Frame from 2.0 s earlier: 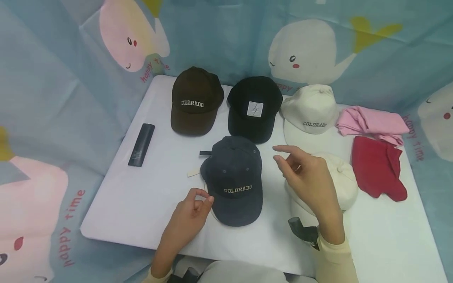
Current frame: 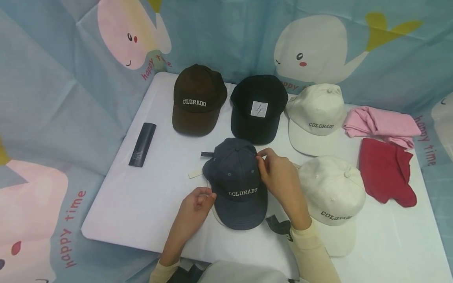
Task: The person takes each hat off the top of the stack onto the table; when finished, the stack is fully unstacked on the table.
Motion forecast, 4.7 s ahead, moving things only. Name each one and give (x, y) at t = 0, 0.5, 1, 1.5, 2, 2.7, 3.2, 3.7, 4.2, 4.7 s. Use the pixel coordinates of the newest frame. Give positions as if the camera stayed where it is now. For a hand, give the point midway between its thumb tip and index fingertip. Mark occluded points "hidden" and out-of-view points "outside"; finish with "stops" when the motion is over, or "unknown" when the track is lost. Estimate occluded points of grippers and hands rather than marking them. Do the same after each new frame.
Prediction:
navy COLORADO cap: (238, 183) (236, 183) (236, 180) (230, 180) (211, 181) (196, 177) (186, 172) (184, 168) (185, 160) (206, 162)
left hand: (209, 195) (207, 194) (206, 190) (199, 189) (178, 188) (163, 182) (151, 178) (148, 175) (148, 171) (166, 173)
right hand: (255, 157) (255, 158) (258, 157) (253, 158) (234, 161) (220, 153) (210, 149) (211, 142) (211, 137) (239, 137)

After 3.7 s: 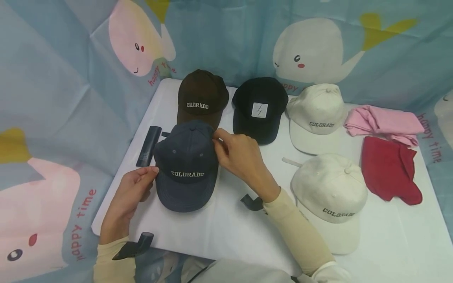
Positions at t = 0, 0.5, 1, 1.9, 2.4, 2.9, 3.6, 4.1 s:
navy COLORADO cap: (187, 166) (187, 157) (207, 159) (260, 178) (263, 184) (263, 182) (262, 189) (261, 192)
left hand: (153, 173) (153, 169) (170, 170) (224, 186) (226, 192) (232, 188) (230, 193) (200, 193)
right hand: (211, 141) (212, 135) (237, 134) (294, 151) (294, 157) (291, 158) (289, 169) (286, 158)

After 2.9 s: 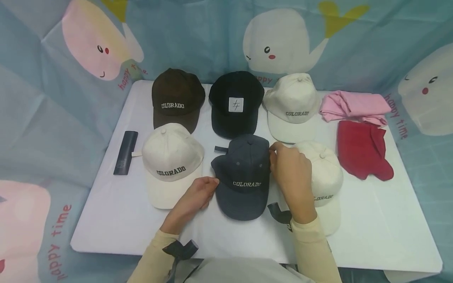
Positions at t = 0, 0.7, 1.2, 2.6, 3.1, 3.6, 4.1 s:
navy COLORADO cap: (243, 177) (243, 184) stops
white COLORADO cap: (172, 164) (172, 164) (172, 164) (169, 166) (169, 164) (166, 167) (166, 174)
left hand: (214, 187) (213, 192) (180, 195) (146, 214) (145, 211) (126, 222) (122, 222)
right hand: (269, 150) (268, 162) (263, 150) (170, 127) (170, 128) (179, 131) (181, 141)

